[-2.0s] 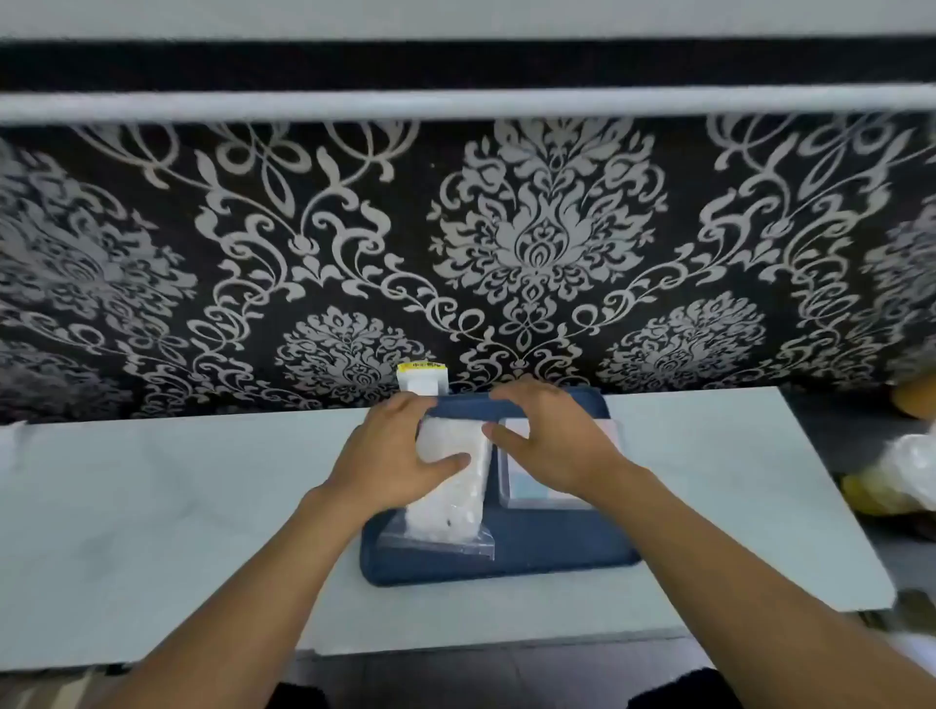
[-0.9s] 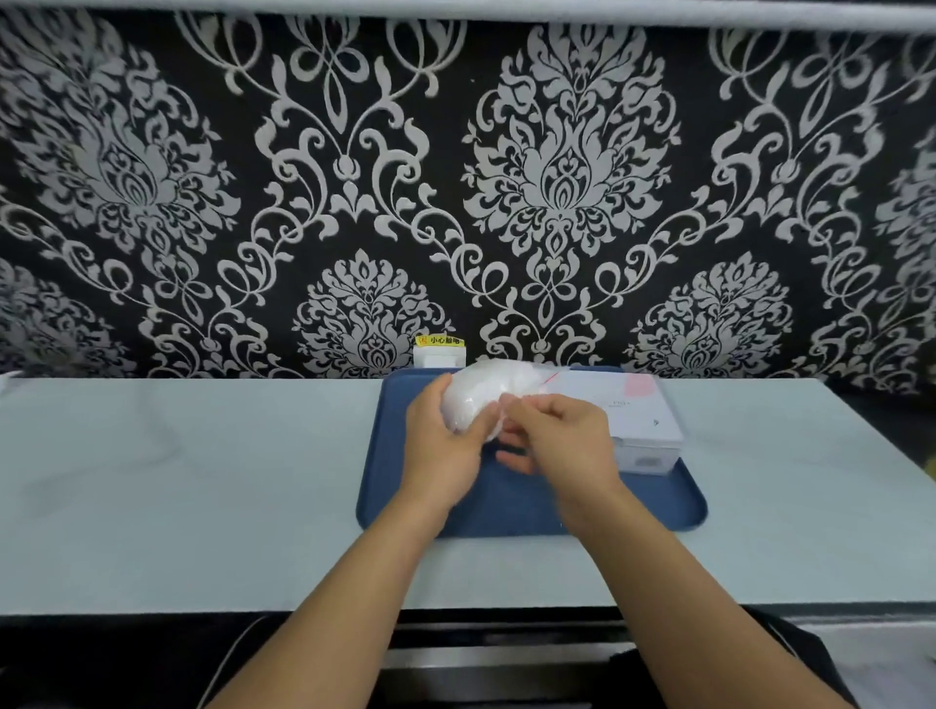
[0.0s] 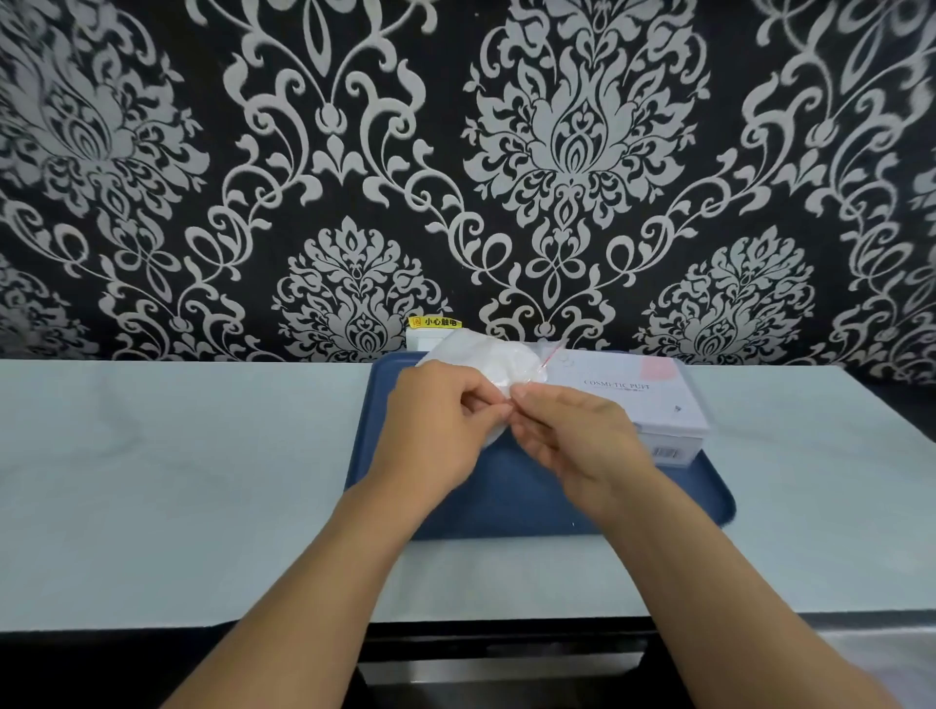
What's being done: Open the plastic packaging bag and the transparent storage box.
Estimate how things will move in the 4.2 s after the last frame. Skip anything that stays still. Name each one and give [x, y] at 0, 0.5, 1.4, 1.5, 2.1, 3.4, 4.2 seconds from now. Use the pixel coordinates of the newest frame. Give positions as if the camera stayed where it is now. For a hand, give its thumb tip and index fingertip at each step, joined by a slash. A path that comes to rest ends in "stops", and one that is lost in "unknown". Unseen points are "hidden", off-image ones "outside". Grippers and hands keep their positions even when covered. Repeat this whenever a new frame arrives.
clear zip bag of cotton towels: [487, 365] [478, 364] [485, 374] [482, 374] [472, 400] [455, 413] [455, 413]
transparent lidded storage box: [623, 405] [623, 405] [623, 405] [623, 405] [623, 405] [620, 432] [615, 429]
left hand: [508, 408]/[508, 410] [503, 396]/[493, 399] [484, 406]/[492, 399] [481, 409]/[487, 403] [443, 357]/[440, 347] [590, 471]/[560, 418] [434, 410]/[439, 326]
right hand: [510, 392]/[508, 395] [505, 385]/[496, 389] [508, 412]/[493, 417] [508, 414]/[493, 421] [496, 468]/[494, 477] [638, 406]/[625, 378] [528, 404]/[522, 412]

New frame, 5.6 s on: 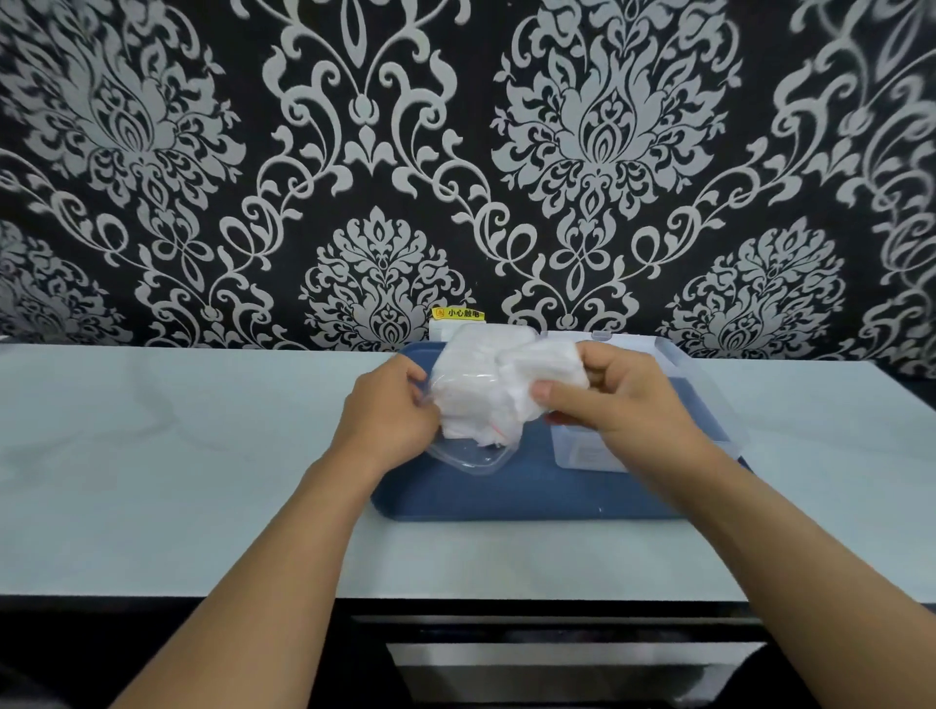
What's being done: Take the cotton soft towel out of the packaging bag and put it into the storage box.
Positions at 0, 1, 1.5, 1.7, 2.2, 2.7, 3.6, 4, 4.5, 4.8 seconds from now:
bunch of white cotton towels: [546, 374] [681, 397] [680, 412] [689, 407] stops
bunch of white cotton towels: hidden hidden hidden hidden hidden hidden [510, 406] [526, 391] [572, 367] [592, 372]
left hand: [430, 403]/[427, 380] [649, 431]/[618, 419] [645, 431]/[604, 451] [647, 431]/[609, 449] [638, 437]/[630, 421] [481, 433]/[453, 364] [493, 401]/[483, 370] [455, 394]/[447, 360] [578, 368]/[573, 351] [607, 391]/[576, 341]
right hand: [534, 390]/[532, 370] [671, 385]/[698, 390] [639, 398]/[698, 368] [679, 354]/[677, 366] [657, 373]/[645, 377] [501, 440]/[490, 425] [515, 401]/[531, 381] [527, 390]/[534, 393] [587, 363]/[571, 362] [592, 346]/[568, 367]

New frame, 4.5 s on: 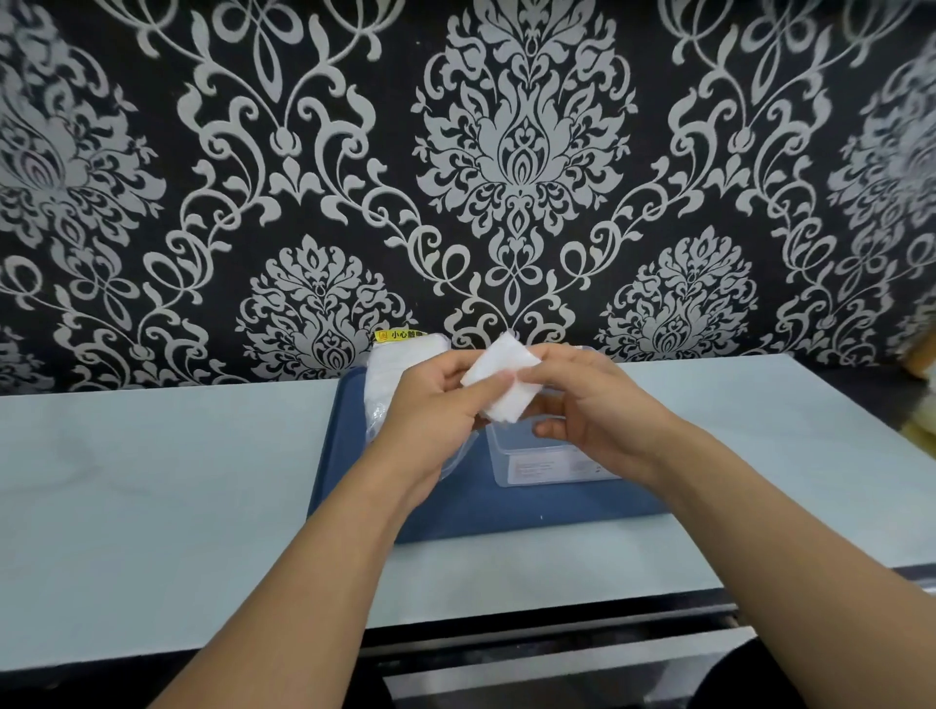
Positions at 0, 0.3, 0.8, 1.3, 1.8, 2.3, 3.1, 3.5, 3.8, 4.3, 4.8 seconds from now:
bunch of white cotton towels: [503, 376] [530, 380] [532, 380] [528, 379] [529, 379] [511, 372] [508, 375] [598, 359] [604, 415] [591, 410] [591, 410]
left hand: [508, 377]/[505, 360] [538, 397]/[508, 350] [521, 401]/[516, 353] [509, 384]/[508, 347] [515, 386]/[516, 346] [498, 370]/[508, 339] [508, 370]/[501, 326] [549, 370]/[527, 331] [555, 423]/[554, 404] [552, 424]/[555, 426] [493, 383]/[511, 355]
right hand: [515, 371]/[502, 372] [521, 355]/[502, 377] [529, 360]/[523, 350] [538, 356]/[518, 347] [523, 365]/[521, 350] [525, 348]/[511, 342] [520, 331]/[516, 329] [592, 346]/[611, 371] [585, 394]/[619, 384] [580, 362]/[608, 354] [537, 389]/[528, 392]

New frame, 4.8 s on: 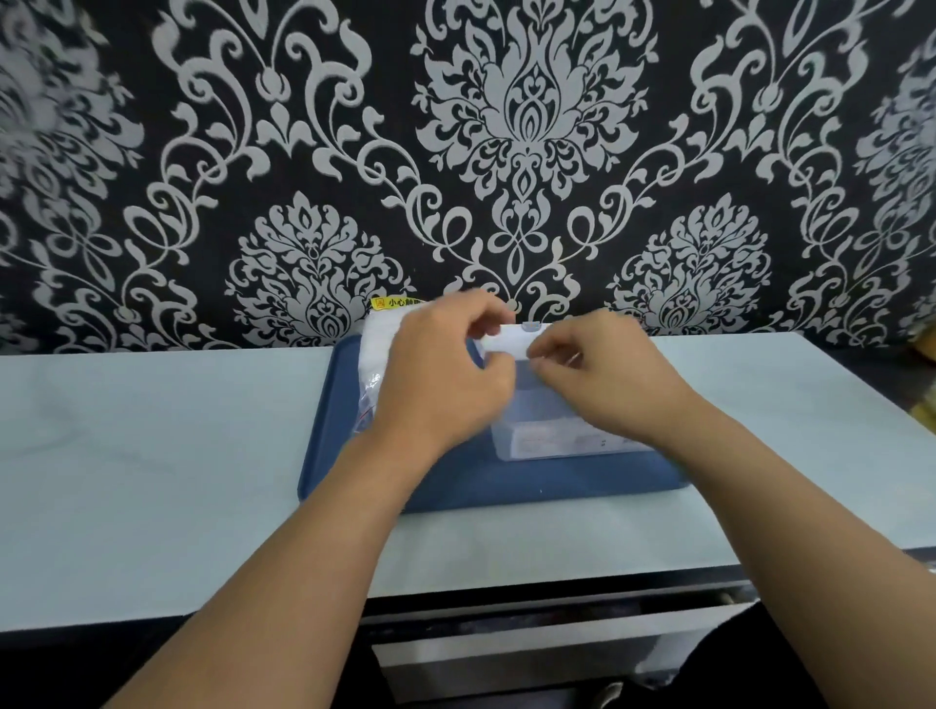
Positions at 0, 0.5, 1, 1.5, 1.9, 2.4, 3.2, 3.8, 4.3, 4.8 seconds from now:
clear zip bag of cotton towels: [377, 365] [398, 358] [397, 356] [397, 347] [387, 347] stops
bunch of white cotton towels: hidden hidden [402, 393] [405, 376] [459, 336] [494, 337] [488, 317] [493, 352] [507, 348] [574, 391]
left hand: [494, 351]/[514, 321] [380, 385]/[386, 357] [372, 376]/[386, 353] [376, 373]/[385, 353] [469, 294]/[468, 296] [480, 330]/[499, 323] [450, 340]/[467, 327] [491, 350]/[501, 335] [512, 343]/[514, 321] [558, 407]/[530, 426]
right hand: [540, 359]/[530, 363] [444, 395]/[423, 359] [414, 407]/[418, 376] [417, 391]/[429, 355] [463, 338]/[436, 340] [500, 321]/[492, 334] [531, 288]/[530, 288] [514, 322]/[511, 303] [512, 344]/[508, 350] [573, 369]/[603, 353]

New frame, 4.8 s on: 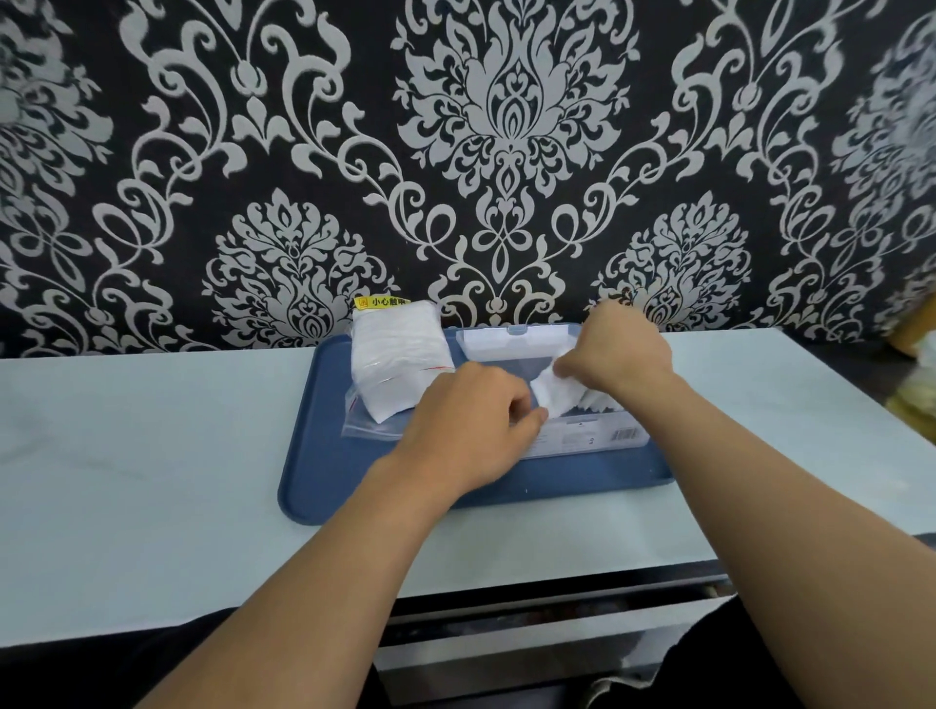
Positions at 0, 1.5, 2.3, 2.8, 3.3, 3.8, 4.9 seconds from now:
bunch of white cotton towels: [560, 389] hidden [582, 378] stops
bunch of white cotton towels: hidden hidden hidden [393, 378] [392, 379] [405, 368] [459, 346]
left hand: [545, 406]/[517, 425] [547, 412]/[522, 431] [357, 378]/[371, 356] [348, 356]/[361, 336] [345, 352]/[364, 327] [349, 358]/[366, 335] [487, 333]/[482, 329]
right hand: [560, 367]/[589, 350] [547, 386]/[560, 403] [425, 390]/[401, 351] [402, 381]/[393, 343] [402, 376]/[393, 354] [407, 381]/[424, 360] [464, 291]/[497, 236]

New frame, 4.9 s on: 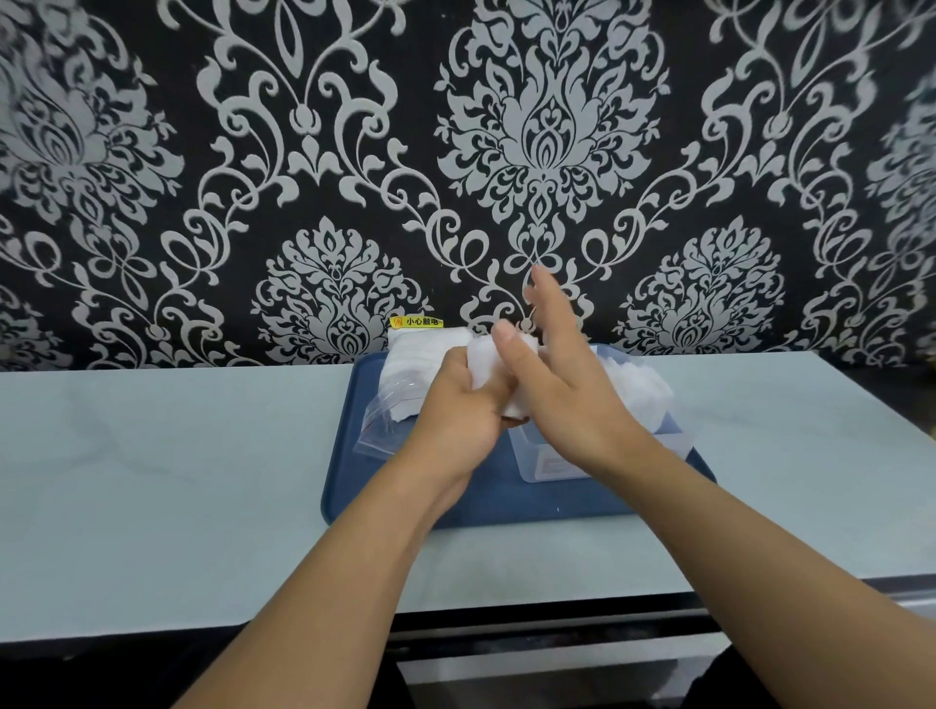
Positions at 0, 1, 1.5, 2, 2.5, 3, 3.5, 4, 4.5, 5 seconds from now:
clear zip bag of cotton towels: [412, 380] [412, 380] [412, 380] [412, 380] [412, 380] [412, 380] [431, 381] [438, 371] [449, 376] [455, 380]
bunch of white cotton towels: [497, 367] [619, 334] [582, 411] [584, 413] [599, 403] [588, 389] [584, 412] stops
bunch of white cotton towels: hidden hidden hidden hidden hidden hidden hidden hidden [466, 404] [543, 356]
left hand: [522, 355]/[516, 350] [584, 387]/[555, 325] [563, 420]/[568, 402] [562, 416]/[572, 416] [562, 415]/[571, 417] [574, 414]/[578, 412] [392, 408]/[394, 381] [424, 390]/[425, 343] [431, 404]/[436, 349] [458, 386]/[439, 308]
right hand: [503, 316]/[533, 264] [614, 332]/[619, 349] [579, 391]/[607, 376] [576, 396]/[606, 384] [584, 333]/[629, 370] [582, 421]/[616, 440] [463, 427]/[455, 421] [503, 393]/[476, 365] [509, 400]/[491, 399] [545, 358]/[541, 339]

